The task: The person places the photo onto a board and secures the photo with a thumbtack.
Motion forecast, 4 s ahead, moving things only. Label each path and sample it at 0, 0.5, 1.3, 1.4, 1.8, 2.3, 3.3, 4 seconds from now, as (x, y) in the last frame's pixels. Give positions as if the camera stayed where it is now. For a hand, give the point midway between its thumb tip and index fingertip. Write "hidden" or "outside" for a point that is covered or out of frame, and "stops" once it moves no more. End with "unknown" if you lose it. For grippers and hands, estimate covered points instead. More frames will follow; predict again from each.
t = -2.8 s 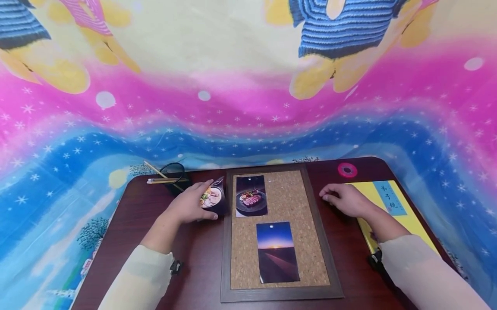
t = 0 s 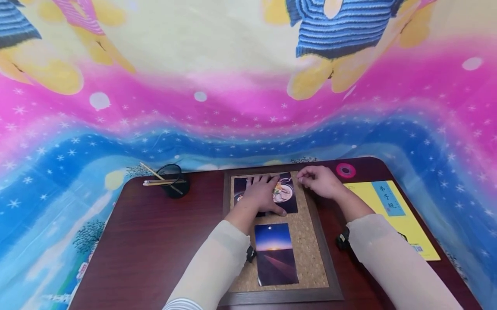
small thumbtack: (299, 179) (292, 179) (282, 176) stops
right hand: (302, 179) (294, 178) (284, 175) stops

